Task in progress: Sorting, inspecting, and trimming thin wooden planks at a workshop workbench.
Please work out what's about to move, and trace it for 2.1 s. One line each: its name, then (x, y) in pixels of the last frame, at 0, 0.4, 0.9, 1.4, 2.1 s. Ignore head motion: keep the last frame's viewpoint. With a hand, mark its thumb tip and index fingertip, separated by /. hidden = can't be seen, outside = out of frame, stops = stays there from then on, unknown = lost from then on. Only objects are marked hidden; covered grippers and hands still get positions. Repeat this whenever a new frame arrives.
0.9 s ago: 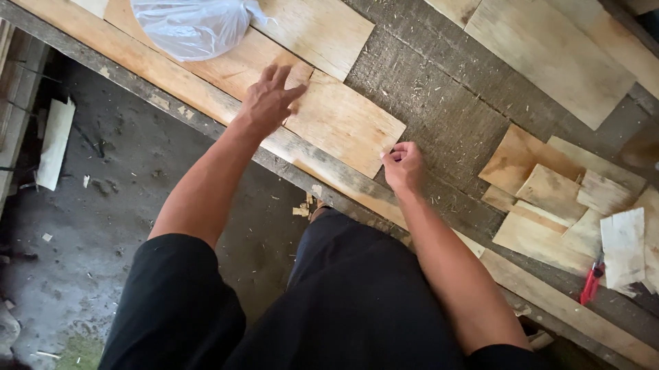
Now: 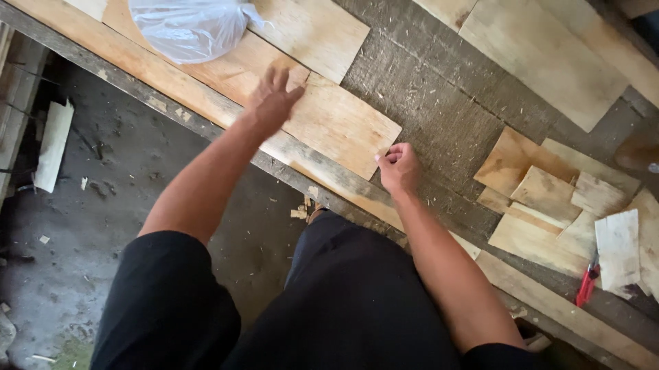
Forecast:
left hand: (285, 113)/(307, 88) (311, 124)/(303, 84) (327, 118)/(309, 83) (344, 124)/(320, 78) (340, 125)/(319, 79)
right hand: (378, 157)/(391, 152) (371, 159)/(401, 133) (369, 161)/(397, 127) stops

